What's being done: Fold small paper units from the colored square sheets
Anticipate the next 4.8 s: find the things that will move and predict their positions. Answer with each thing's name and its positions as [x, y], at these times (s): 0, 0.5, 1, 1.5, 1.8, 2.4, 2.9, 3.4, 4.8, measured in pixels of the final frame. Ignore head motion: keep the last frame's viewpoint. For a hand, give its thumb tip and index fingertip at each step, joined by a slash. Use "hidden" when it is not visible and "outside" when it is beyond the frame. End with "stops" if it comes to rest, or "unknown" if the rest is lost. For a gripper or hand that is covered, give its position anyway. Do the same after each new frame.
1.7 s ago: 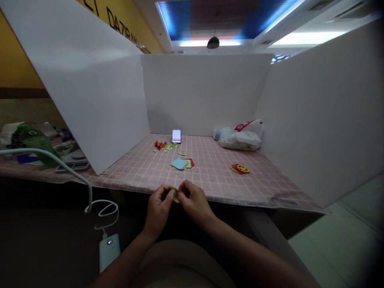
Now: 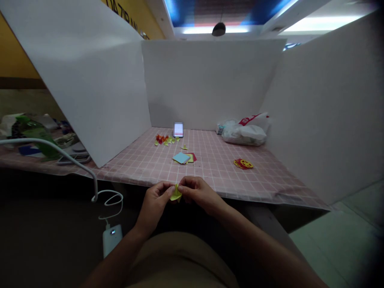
yellow-green folded origami paper: [176, 194] [176, 195] [176, 196] [175, 196] [176, 195] [175, 198] [176, 197] [177, 202] [175, 196]

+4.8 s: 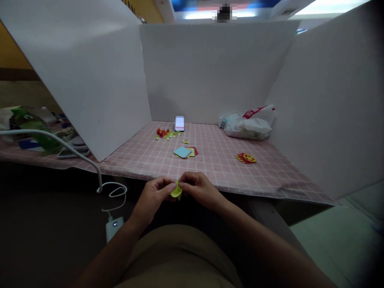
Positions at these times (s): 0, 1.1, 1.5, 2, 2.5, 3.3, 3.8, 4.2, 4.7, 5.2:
yellow-green folded origami paper: [176, 190] [177, 193] [176, 193] [175, 194] [177, 192] [174, 182] [173, 182] [174, 183] [176, 181] [177, 181]
left hand: [179, 185]/[179, 186] [179, 187]/[176, 191] [180, 187]/[175, 189] [179, 186]/[176, 187] [178, 185]/[176, 187] [171, 181]/[169, 184] [173, 183]/[169, 185] [174, 185]/[171, 188] [174, 186]/[171, 188] [168, 180]/[168, 182]
right hand: [178, 185]/[179, 190] [178, 186]/[179, 190] [177, 185]/[178, 190] [177, 186]/[179, 191] [178, 184]/[180, 190] [174, 187]/[177, 182] [180, 185]/[176, 186] [180, 184]/[180, 187] [179, 183]/[180, 181] [181, 181]/[183, 182]

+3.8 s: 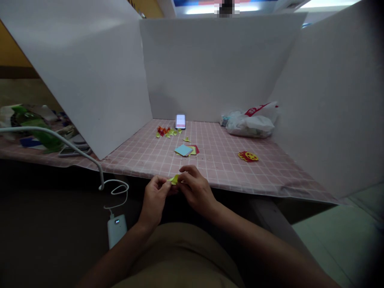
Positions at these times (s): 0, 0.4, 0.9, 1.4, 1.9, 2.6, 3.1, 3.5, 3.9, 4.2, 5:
yellow-green folded origami paper: [174, 180] [176, 182] [177, 179] [178, 179] [176, 184] [178, 185] stops
right hand: [182, 183]/[177, 185] [182, 183]/[181, 185] [180, 182]/[181, 179] [182, 179]/[184, 181] [178, 183]/[181, 184] [179, 183]/[180, 181] [178, 185]/[179, 182] stops

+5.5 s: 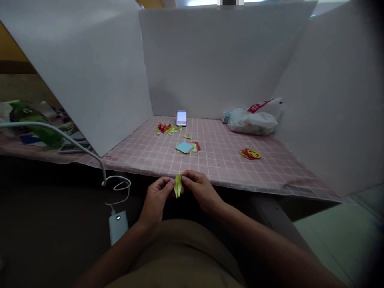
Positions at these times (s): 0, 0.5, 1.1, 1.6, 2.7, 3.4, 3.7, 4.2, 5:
yellow-green folded origami paper: [178, 186] [179, 187] [178, 189] [178, 189] [178, 190] [178, 191] [178, 192] stops

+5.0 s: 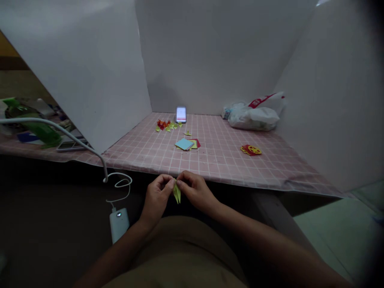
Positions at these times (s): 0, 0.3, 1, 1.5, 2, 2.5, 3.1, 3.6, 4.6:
yellow-green folded origami paper: [177, 192] [177, 193] [177, 191] [175, 191] [176, 188] [177, 186] [177, 186] [180, 178] [177, 176]
left hand: [175, 179]/[175, 184] [176, 180]/[174, 184] [177, 180]/[176, 184] [176, 180]/[175, 184] [177, 181]/[174, 179] [175, 180]/[174, 178] [177, 179]/[172, 177] [179, 176]/[178, 174] [179, 180]/[178, 174]
right hand: [177, 182]/[177, 187] [176, 183]/[177, 188] [177, 181]/[178, 186] [176, 183]/[178, 188] [177, 181]/[179, 185] [178, 180]/[180, 183] [178, 178]/[179, 182] [183, 173]/[183, 177] [183, 176]/[183, 181]

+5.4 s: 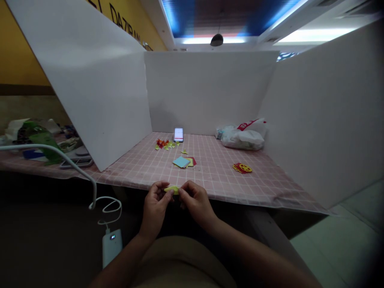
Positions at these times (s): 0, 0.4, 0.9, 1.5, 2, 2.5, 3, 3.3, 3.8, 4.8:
left hand: [174, 190]/[169, 185] [171, 188]/[169, 187] [169, 187]/[168, 191] [174, 191]/[173, 192] [172, 191]/[170, 188] [175, 193]/[173, 191] [174, 196]/[172, 195] [170, 196]/[170, 195] [173, 194]/[168, 189] [172, 193]/[172, 202]
right hand: [179, 189]/[182, 196] [177, 192]/[181, 198] [175, 193]/[179, 200] [174, 192]/[178, 199] [174, 193]/[179, 197] [175, 193]/[179, 199] [174, 196]/[178, 194] [176, 198]/[177, 195] [180, 189]/[180, 188] [175, 191]/[180, 198]

